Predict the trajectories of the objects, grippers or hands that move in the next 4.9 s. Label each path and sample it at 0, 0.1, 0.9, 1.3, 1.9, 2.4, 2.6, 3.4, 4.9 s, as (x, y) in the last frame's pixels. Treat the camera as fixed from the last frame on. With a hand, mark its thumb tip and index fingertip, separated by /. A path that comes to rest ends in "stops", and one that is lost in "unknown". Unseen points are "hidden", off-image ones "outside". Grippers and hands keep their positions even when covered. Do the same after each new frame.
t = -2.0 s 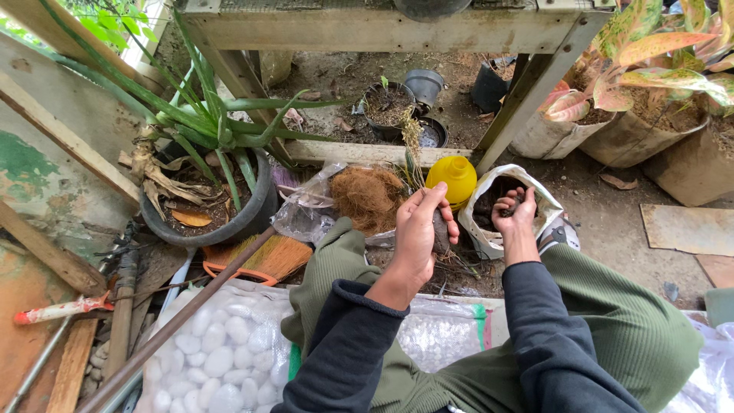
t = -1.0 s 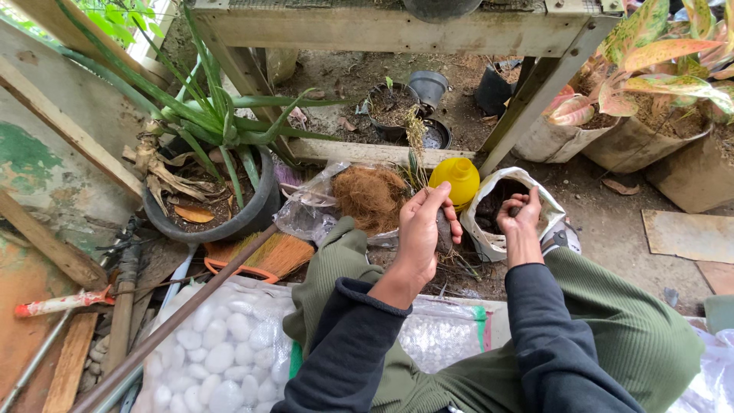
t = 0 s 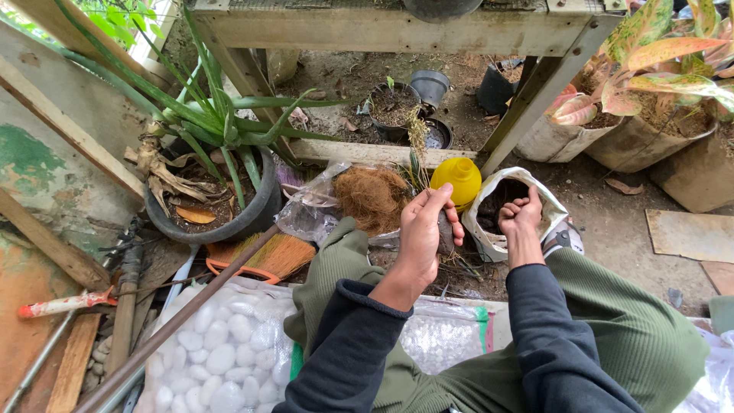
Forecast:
right hand: (536, 187)/(528, 202) (533, 190)/(531, 199) (541, 185)/(535, 199) (524, 179)/(516, 178) (536, 182)/(534, 194) (539, 182)/(526, 177) (539, 182)/(527, 188) (551, 164)/(538, 182) (559, 171)/(536, 174)

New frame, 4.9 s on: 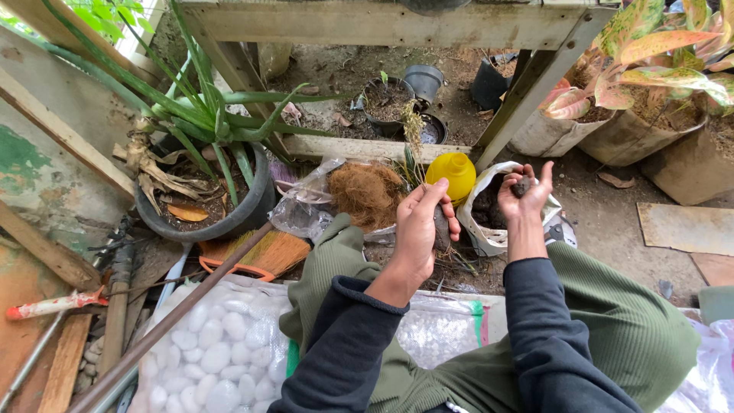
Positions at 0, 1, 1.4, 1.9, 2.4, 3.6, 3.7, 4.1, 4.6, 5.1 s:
dark clump of soil: (521, 187) (511, 189) (507, 189) (517, 189) (520, 199) hidden hidden (486, 217) (484, 212) (482, 207)
right hand: (552, 164)/(529, 168) (535, 159)/(531, 178) (519, 164)/(518, 168) (542, 155)/(537, 183) (528, 171)/(521, 178) (508, 162)/(508, 194) (498, 168)/(495, 198) (486, 177)/(479, 191) (475, 181)/(473, 202) (501, 175)/(477, 190)

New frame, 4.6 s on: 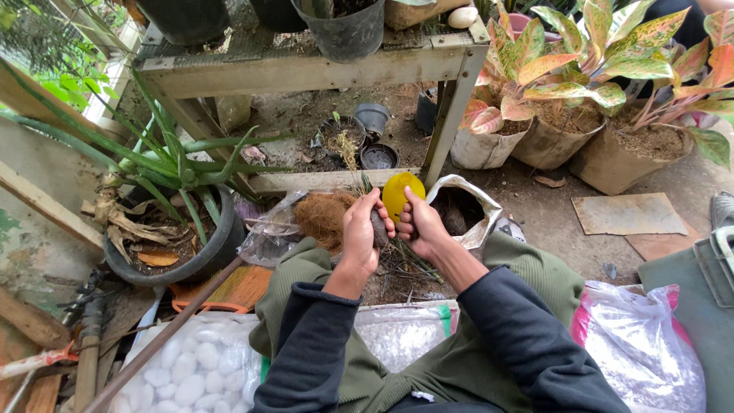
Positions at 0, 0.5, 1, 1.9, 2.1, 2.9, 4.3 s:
right hand: (406, 188)/(406, 206) (423, 180)/(406, 195) (420, 182)/(410, 192) (442, 172)/(425, 190) (439, 172)/(431, 197) (432, 174)/(417, 185) (429, 175)/(420, 191)

